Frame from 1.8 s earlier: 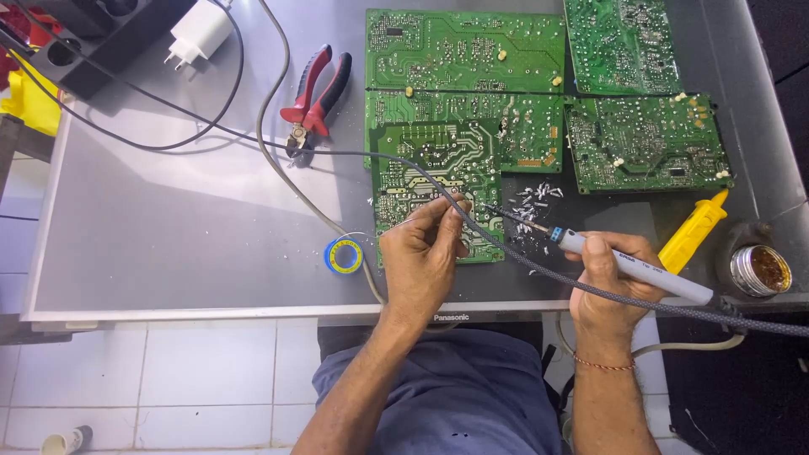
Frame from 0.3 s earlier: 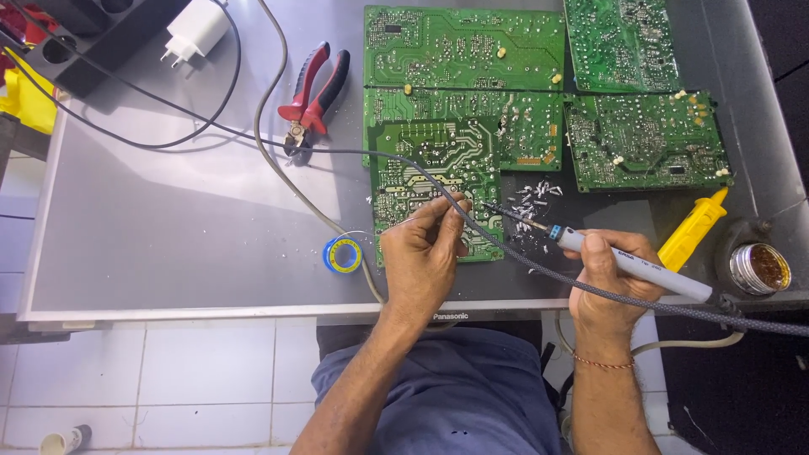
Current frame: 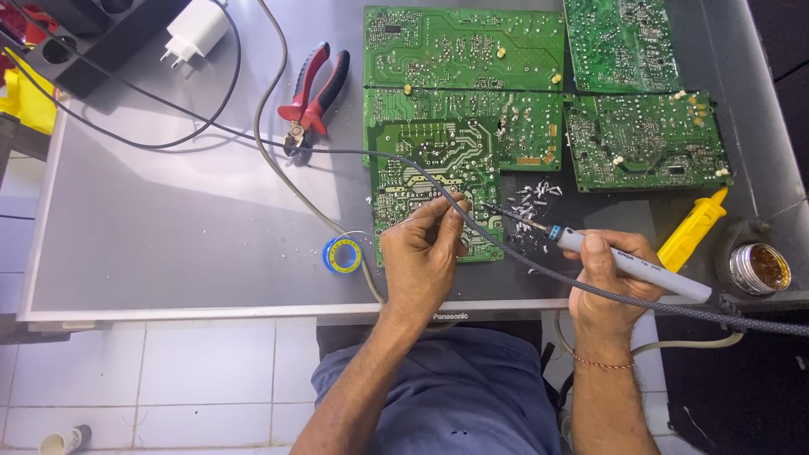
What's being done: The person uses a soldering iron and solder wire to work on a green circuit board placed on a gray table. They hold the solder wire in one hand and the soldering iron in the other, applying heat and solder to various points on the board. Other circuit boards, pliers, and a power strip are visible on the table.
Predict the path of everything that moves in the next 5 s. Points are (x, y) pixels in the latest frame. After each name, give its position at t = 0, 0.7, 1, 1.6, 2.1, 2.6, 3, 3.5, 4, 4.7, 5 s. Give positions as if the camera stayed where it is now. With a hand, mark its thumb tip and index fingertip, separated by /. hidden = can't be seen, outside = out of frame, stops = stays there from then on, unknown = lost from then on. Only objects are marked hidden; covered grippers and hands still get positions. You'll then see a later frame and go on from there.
left hand: (459, 209)/(466, 203) (458, 209)/(465, 206) (455, 208)/(466, 207) (452, 208)/(455, 205) (452, 205)/(457, 207) (452, 206)/(462, 213) (453, 206)/(459, 213) (453, 208)/(463, 217) (451, 208)/(462, 219) stops

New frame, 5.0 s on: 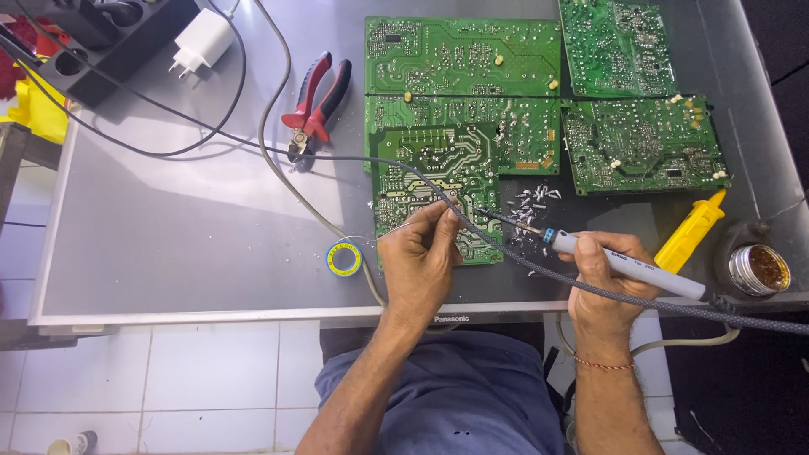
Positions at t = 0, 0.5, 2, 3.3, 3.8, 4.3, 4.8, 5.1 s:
left hand: (454, 211)/(463, 227) (455, 213)/(463, 224) (454, 212)/(462, 219) (455, 202)/(459, 202) (452, 203)/(459, 206) (454, 202)/(462, 209) (452, 203)/(458, 205) (449, 202)/(461, 215)

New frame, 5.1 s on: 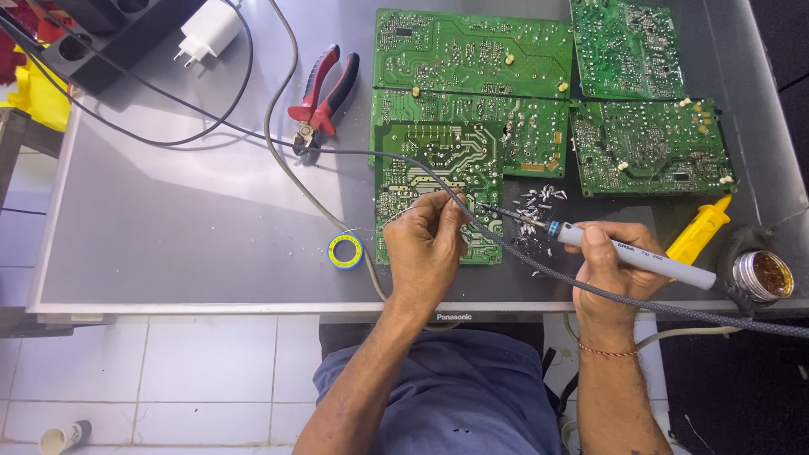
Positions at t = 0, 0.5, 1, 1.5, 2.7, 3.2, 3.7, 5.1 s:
gray soldering iron: (607, 245) (605, 244) (625, 240) (612, 227) (606, 227) stops
thin silver solder wire: (410, 212) (407, 212) (399, 200) stops
left hand: (457, 200)/(468, 214) (449, 198)/(464, 216) (446, 191)/(454, 192) (468, 197)/(468, 205) stops
right hand: (592, 229)/(592, 231) (591, 231)/(592, 232) (607, 224)/(610, 227) (599, 212)/(597, 212) (592, 211)/(592, 212) stops

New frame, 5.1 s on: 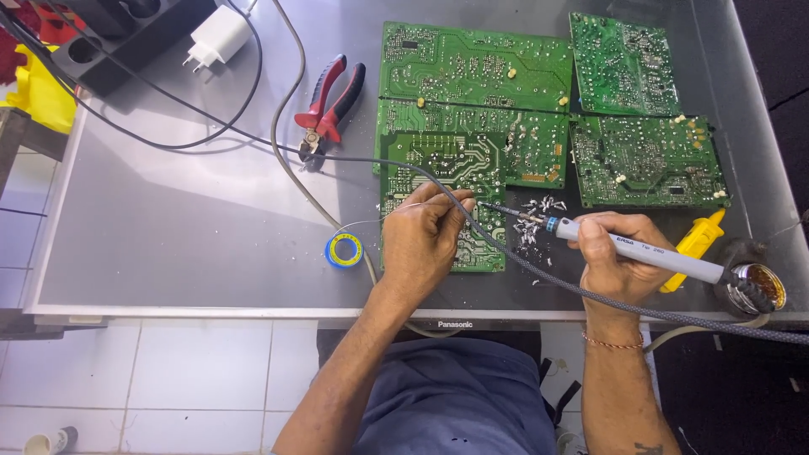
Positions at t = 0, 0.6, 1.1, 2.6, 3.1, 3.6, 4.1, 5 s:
left hand: (470, 201)/(469, 209) (470, 200)/(470, 201) (467, 193)/(466, 209) (471, 188)/(474, 185) stops

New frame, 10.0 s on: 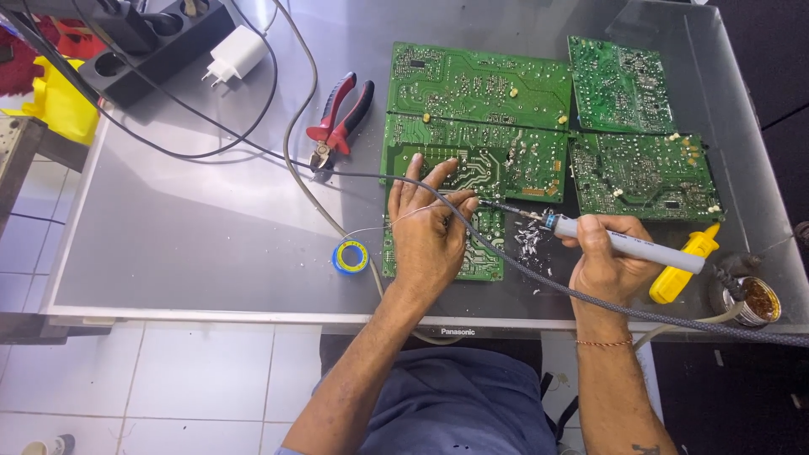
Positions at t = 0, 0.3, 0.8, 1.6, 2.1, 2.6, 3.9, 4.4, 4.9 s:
gray soldering iron: (600, 235) (599, 235) (601, 236) (616, 240) (623, 250) (607, 242) (598, 229) (585, 230) (582, 232)
thin silver solder wire: (413, 212) (413, 212) (414, 211) (398, 207) (386, 183) (396, 162) (387, 170) stops
blue and yellow solder spool: (350, 258) (350, 258) (350, 258) (347, 259) (338, 247) (337, 234) (333, 241) stops
left hand: (473, 201)/(475, 199) (472, 200)/(476, 199) (474, 201)/(476, 198) (453, 194)/(461, 193) (444, 182)/(452, 191) (467, 174)/(468, 173) (460, 189)/(455, 184) (450, 184)/(446, 189) (450, 189)/(444, 192)
right hand: (588, 218)/(588, 224) (587, 218)/(587, 224) (588, 220)/(588, 224) (606, 228)/(604, 230) (622, 239)/(611, 234) (598, 229)/(593, 231) (589, 216)/(590, 219) (572, 216)/(576, 216) (568, 219)/(573, 218)

